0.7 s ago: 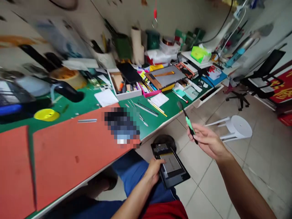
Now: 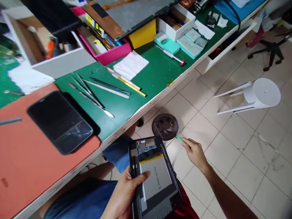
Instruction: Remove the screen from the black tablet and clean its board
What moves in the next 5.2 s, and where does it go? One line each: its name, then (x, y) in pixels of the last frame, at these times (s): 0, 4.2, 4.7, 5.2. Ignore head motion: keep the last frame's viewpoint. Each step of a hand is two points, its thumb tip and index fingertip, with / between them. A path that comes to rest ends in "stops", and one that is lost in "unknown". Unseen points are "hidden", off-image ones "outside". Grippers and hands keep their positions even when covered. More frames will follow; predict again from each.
opened black tablet: (154, 176) (147, 172) (149, 171) hidden
green and black toothbrush: (179, 139) (181, 131) (181, 130) (174, 137)
right hand: (181, 143)/(176, 139) (165, 140)/(164, 139) (165, 138)/(164, 139) (176, 138)/(172, 138)

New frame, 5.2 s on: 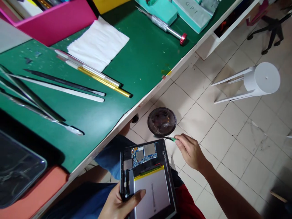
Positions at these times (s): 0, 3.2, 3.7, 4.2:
green and black toothbrush: (173, 139) (175, 137) (183, 133) (175, 143)
right hand: (176, 141)/(172, 139) (162, 146)/(161, 146) (165, 140)/(164, 140) (176, 143)/(173, 140)

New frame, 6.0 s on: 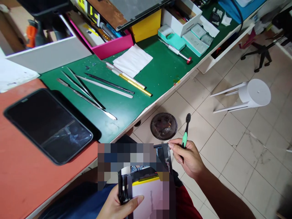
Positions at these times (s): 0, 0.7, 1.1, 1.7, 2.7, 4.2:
opened black tablet: (147, 186) (153, 190) (153, 190) (157, 183) (162, 182) (152, 182)
green and black toothbrush: (185, 137) (187, 136) (189, 136) (189, 146) (176, 135) (187, 155)
left hand: (143, 194)/(144, 180) (149, 194)/(150, 178) (149, 193)/(152, 175) (145, 184)/(150, 166) (157, 189)/(158, 167) (149, 180)/(143, 167)
right hand: (171, 144)/(168, 145) (173, 142)/(173, 143) (176, 139)/(176, 144) (174, 147)/(176, 155) (177, 136)/(175, 137) (178, 153)/(175, 159)

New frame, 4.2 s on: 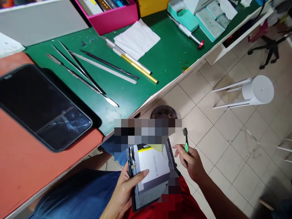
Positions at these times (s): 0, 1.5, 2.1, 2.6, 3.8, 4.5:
opened black tablet: (152, 172) (146, 177) (181, 144) (166, 149) (163, 189) outside
green and black toothbrush: (187, 147) (186, 123) (176, 123) hidden (230, 155) (230, 212)
left hand: (150, 170)/(143, 157) (145, 179)/(139, 164) (166, 172)/(174, 143) (164, 165)/(178, 147) (157, 205)/(155, 175) outside
right hand: (179, 145)/(175, 150) (187, 126)/(182, 124) (176, 128)/(175, 127) (184, 134)/(176, 132) (217, 150)/(200, 144) (193, 208)/(184, 179)

